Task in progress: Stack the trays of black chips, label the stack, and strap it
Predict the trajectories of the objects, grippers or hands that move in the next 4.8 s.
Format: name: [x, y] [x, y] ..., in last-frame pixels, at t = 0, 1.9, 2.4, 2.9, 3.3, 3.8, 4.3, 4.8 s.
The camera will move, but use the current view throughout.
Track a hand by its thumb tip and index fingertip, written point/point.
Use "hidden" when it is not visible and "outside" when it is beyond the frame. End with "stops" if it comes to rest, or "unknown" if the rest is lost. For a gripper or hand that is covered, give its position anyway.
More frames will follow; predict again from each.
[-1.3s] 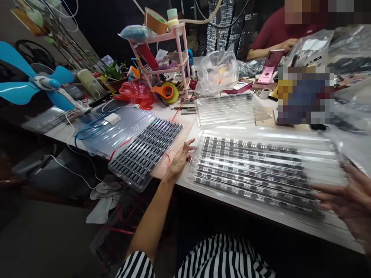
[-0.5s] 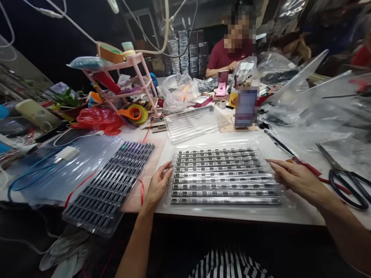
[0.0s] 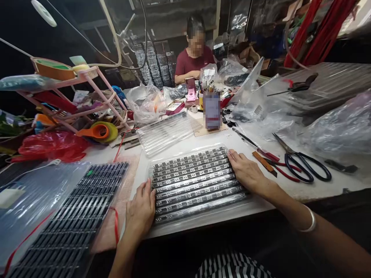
clear tray of black chips: [196, 184] [207, 182] [201, 190] [194, 186] [197, 186] stops
clear ribbed plastic tray lid: [196, 182] [207, 184] hidden hidden hidden hidden hidden hidden
clear tray lid with green sticker: hidden hidden [202, 186] [195, 184] [193, 168] [140, 188] [75, 212] [78, 219]
left hand: [153, 190]/[150, 179] [120, 208]/[126, 200] [150, 182]/[149, 193] [150, 197]/[147, 188] [144, 199]/[144, 186] unknown

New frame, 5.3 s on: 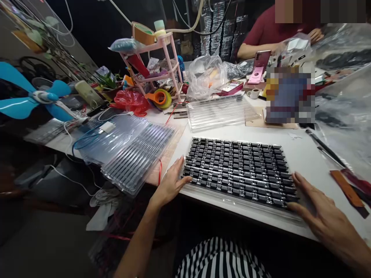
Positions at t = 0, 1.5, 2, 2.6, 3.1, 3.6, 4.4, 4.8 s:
left hand: [195, 178]/[186, 156] [193, 157]/[187, 144] [195, 198]/[187, 165] [192, 192]/[177, 166] [193, 191]/[183, 169] [192, 191]/[179, 166] [192, 190]/[189, 169] [199, 197]/[193, 169]
right hand: [290, 202]/[295, 175] [310, 181]/[299, 164] [281, 226]/[298, 190] [297, 217]/[319, 195] [295, 213]/[317, 194] unknown

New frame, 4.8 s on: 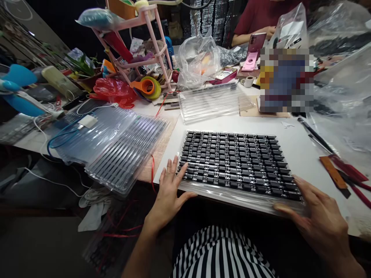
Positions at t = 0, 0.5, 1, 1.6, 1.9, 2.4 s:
left hand: [195, 191]/[188, 164] [216, 206]/[211, 175] [223, 201]/[222, 175] [222, 196]/[226, 175] [225, 198]/[227, 174] [243, 213]/[246, 187]
right hand: [278, 198]/[300, 180] [278, 198]/[300, 180] [278, 199]/[301, 179] [277, 200]/[301, 177] [278, 203]/[295, 175] [277, 201]/[283, 174]

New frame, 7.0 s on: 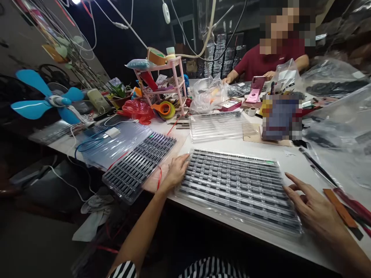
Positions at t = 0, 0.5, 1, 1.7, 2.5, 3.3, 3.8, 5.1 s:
clear tray of black chips: [232, 185] [223, 190] [202, 195] [202, 195] [202, 195] [202, 195] hidden hidden
clear tray of black chips: [141, 164] [141, 164] [131, 168] [120, 190] [241, 188] [255, 208] [236, 185] [231, 182]
clear tray lid with green sticker: [232, 184] [220, 191] [201, 194] [201, 194] hidden hidden hidden hidden
left hand: [188, 162]/[190, 155] [190, 169]/[190, 160] [115, 186]/[118, 189] [104, 216]/[103, 204] [191, 167]/[189, 155] [182, 192]/[194, 183] [190, 153]/[188, 163] [188, 164]/[188, 157]

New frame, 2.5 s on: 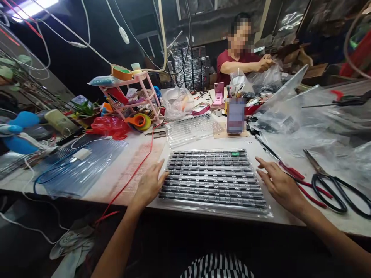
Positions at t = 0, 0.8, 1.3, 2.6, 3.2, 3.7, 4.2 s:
clear tray of black chips: [210, 179] [221, 193] [208, 178] stops
clear ribbed plastic tray lid: hidden hidden [208, 176] [205, 176] [212, 166] [245, 159] [301, 148]
left hand: [168, 172]/[166, 161] [162, 197]/[172, 186] [166, 159]/[165, 168] [165, 169]/[167, 163] [162, 165]/[168, 164] [164, 169]/[166, 165] [180, 182]/[183, 175]
right hand: [258, 171]/[254, 158] [272, 175]/[256, 166] [243, 160]/[245, 165] [244, 161]/[244, 154] [250, 153]/[252, 142] unknown

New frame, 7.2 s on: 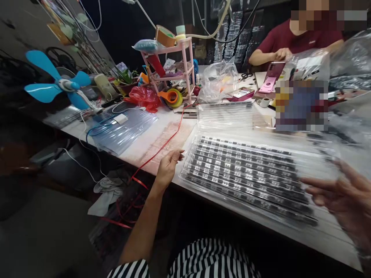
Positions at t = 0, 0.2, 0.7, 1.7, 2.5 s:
clear tray of black chips: [243, 174] [243, 174] [238, 169] [251, 193] [240, 176]
clear ribbed plastic tray lid: [258, 174] [251, 176] [239, 168] [251, 191] hidden
left hand: [179, 152]/[184, 152] [187, 156]/[190, 152] [195, 160]/[198, 149] [190, 184]/[199, 175] [196, 144]/[192, 154]
right hand: [335, 179]/[330, 159] [314, 172]/[308, 159] [301, 175]/[290, 166] [323, 197]/[310, 176] [289, 170]/[300, 188]

